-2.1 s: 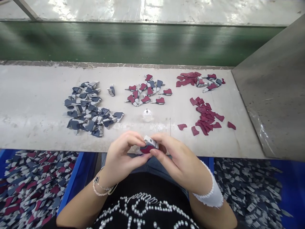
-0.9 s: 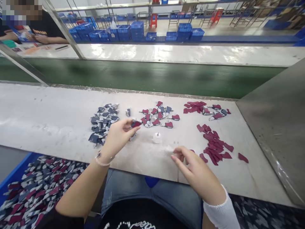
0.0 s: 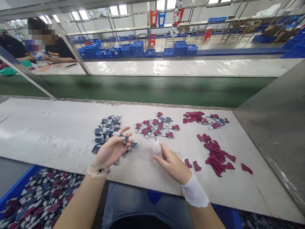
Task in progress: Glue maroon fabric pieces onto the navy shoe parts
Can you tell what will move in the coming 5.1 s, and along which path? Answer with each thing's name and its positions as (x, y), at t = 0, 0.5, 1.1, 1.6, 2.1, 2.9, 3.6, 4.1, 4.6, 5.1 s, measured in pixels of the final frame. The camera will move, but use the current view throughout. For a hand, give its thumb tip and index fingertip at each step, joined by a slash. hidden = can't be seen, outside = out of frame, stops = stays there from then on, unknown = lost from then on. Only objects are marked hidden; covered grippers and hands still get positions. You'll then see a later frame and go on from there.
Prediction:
navy and gray shoe part: (125, 139) (149, 168) (160, 178) (162, 181) (160, 179) (160, 179) (162, 181) (162, 182) (160, 179) (159, 179)
clear plastic glue bottle: (157, 150) (196, 169) (195, 192) (195, 194) (194, 194) (191, 198) (193, 199) (195, 202) (195, 198) (194, 192)
left hand: (126, 135)/(129, 128) (152, 152)/(153, 155) (170, 190)/(161, 172) (171, 193)/(164, 176) (171, 192)/(163, 173) (170, 194)/(162, 173) (171, 195)/(162, 175) (170, 194)/(162, 176) (167, 186)/(159, 172) (168, 187)/(159, 171)
right hand: (155, 153)/(154, 145) (188, 174)/(185, 163) (175, 191)/(188, 188) (174, 194)/(186, 188) (172, 194)/(183, 188) (170, 198)/(184, 196) (172, 204)/(183, 198) (174, 209)/(185, 204) (176, 201)/(183, 198) (176, 196)/(184, 191)

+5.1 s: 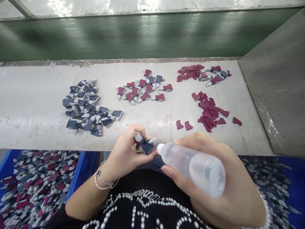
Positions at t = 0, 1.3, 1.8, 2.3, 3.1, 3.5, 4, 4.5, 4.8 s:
navy and gray shoe part: (146, 146) (136, 134) (144, 135) (149, 135) (149, 142) (153, 144) (152, 147) (151, 155) (153, 160)
clear plastic glue bottle: (192, 167) (155, 120) (169, 114) stops
maroon fabric piece: (180, 125) hidden (179, 124) (150, 141) (152, 145) (152, 150) (152, 152) (152, 159) (152, 166)
left hand: (157, 152)/(146, 138) (143, 139)/(136, 131) (148, 139)/(144, 133) (151, 141)/(146, 135) (153, 150)/(148, 144) (153, 155)/(150, 149) (153, 157)/(150, 150) (153, 167)/(148, 156) (154, 171)/(150, 163)
right hand: (164, 165)/(174, 160) (149, 122)/(149, 109) (176, 124)/(176, 125) (154, 142)/(153, 141) (155, 140)/(154, 140) (156, 144)/(155, 149) (158, 146)/(153, 149) (158, 155)/(154, 156) (159, 161)/(154, 163)

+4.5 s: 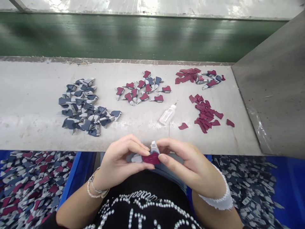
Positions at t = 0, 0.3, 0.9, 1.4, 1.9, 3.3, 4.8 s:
navy and gray shoe part: (150, 155) (152, 159) (156, 163) (156, 158) (151, 151) (150, 154) (133, 93)
clear plastic glue bottle: (168, 114) (168, 114) (168, 114) (168, 114) (168, 114) (168, 114) (171, 126)
maroon fabric piece: (151, 159) (152, 165) (155, 171) (154, 165) (151, 156) hidden (133, 93)
left hand: (152, 167)/(148, 156) (153, 171)/(150, 162) (155, 175)/(152, 167) (155, 171)/(154, 163) (150, 161)/(147, 154) (151, 159)/(150, 153) (131, 125)/(127, 111)
right hand: (158, 154)/(153, 155) (158, 160)/(154, 163) (162, 165)/(155, 164) (163, 159)/(158, 163) (157, 159)/(150, 151) (155, 157)/(146, 151) (168, 124)/(171, 109)

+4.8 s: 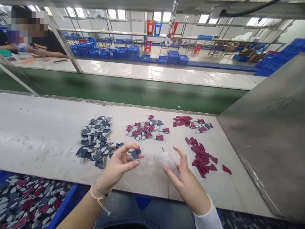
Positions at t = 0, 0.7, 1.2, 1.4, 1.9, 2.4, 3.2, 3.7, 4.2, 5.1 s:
navy and gray shoe part: (135, 153) (143, 171) (148, 176) (149, 186) (151, 179) (151, 186) (151, 186) (152, 188) stops
clear plastic glue bottle: (170, 165) (182, 192) (193, 190) (200, 195) (186, 198) (183, 207) (184, 207) (188, 212) (187, 211) (190, 220)
left hand: (138, 159)/(135, 147) (153, 178)/(147, 156) (156, 181)/(150, 165) (160, 194)/(148, 174) (157, 190)/(153, 165) (159, 199)/(154, 174) (158, 199)/(154, 175) (159, 202)/(155, 176) (160, 203)/(156, 177) (157, 204)/(153, 175)
right hand: (167, 163)/(170, 149) (176, 211)/(168, 174) (179, 202)/(175, 178) (184, 200)/(183, 185) (167, 202)/(168, 183) (157, 200)/(167, 190) (156, 200)/(166, 190) (158, 203)/(168, 191) (158, 203)/(168, 193) (160, 208)/(170, 200)

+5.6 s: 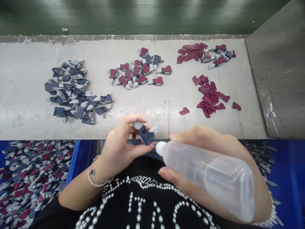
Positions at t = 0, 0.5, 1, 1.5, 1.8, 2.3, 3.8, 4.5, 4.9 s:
navy and gray shoe part: (145, 134) (145, 135) (146, 136) (140, 135) (132, 123) (135, 123) (151, 126) (151, 127) (148, 125)
clear plastic glue bottle: (207, 175) (214, 166) (219, 174) (240, 154) (171, 100) (155, 101) stops
maroon fabric piece: (184, 111) (184, 111) (184, 111) (184, 111) (184, 111) (184, 111) (155, 130) (155, 126) (150, 125)
left hand: (157, 147)/(145, 123) (159, 147)/(143, 123) (161, 151)/(145, 125) (155, 152)/(136, 127) (146, 134)/(134, 114) (142, 128)/(136, 120) (152, 132)/(149, 125) (151, 133)/(150, 125) (152, 131)/(148, 124)
right hand: (154, 167)/(178, 158) (158, 155)/(183, 148) (157, 163)/(188, 157) (172, 149)/(186, 130) (165, 109)/(164, 90) (151, 109)/(151, 93) (157, 128)/(158, 129) (158, 124)/(164, 126) (154, 123)/(159, 125)

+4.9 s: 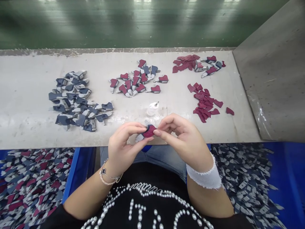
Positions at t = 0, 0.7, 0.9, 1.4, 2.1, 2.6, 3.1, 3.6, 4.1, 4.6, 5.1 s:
navy and gray shoe part: (147, 132) (149, 134) (148, 136) (150, 141) (154, 149) (156, 151) (156, 149) (153, 144) (146, 148) (149, 147) (149, 155)
maroon fabric piece: (149, 132) (148, 138) (148, 140) (148, 147) (151, 156) (152, 160) (151, 157) (150, 150) hidden hidden hidden
left hand: (151, 137)/(147, 131) (150, 144)/(147, 137) (150, 146)/(147, 139) (150, 152)/(148, 146) (149, 160)/(154, 156) (151, 164)/(156, 159) (151, 160)/(157, 156) (150, 152)/(150, 149) (147, 148)/(149, 148) (153, 150)/(151, 149) (151, 155)/(154, 152)
right hand: (153, 130)/(158, 131) (152, 133)/(150, 135) (153, 134)/(152, 138) (155, 142)/(151, 144) (160, 155)/(153, 154) (161, 155)/(156, 157) (160, 151)/(159, 157) (155, 149)/(150, 147) (155, 151)/(144, 145) (158, 149)/(148, 148) (157, 155)/(145, 153)

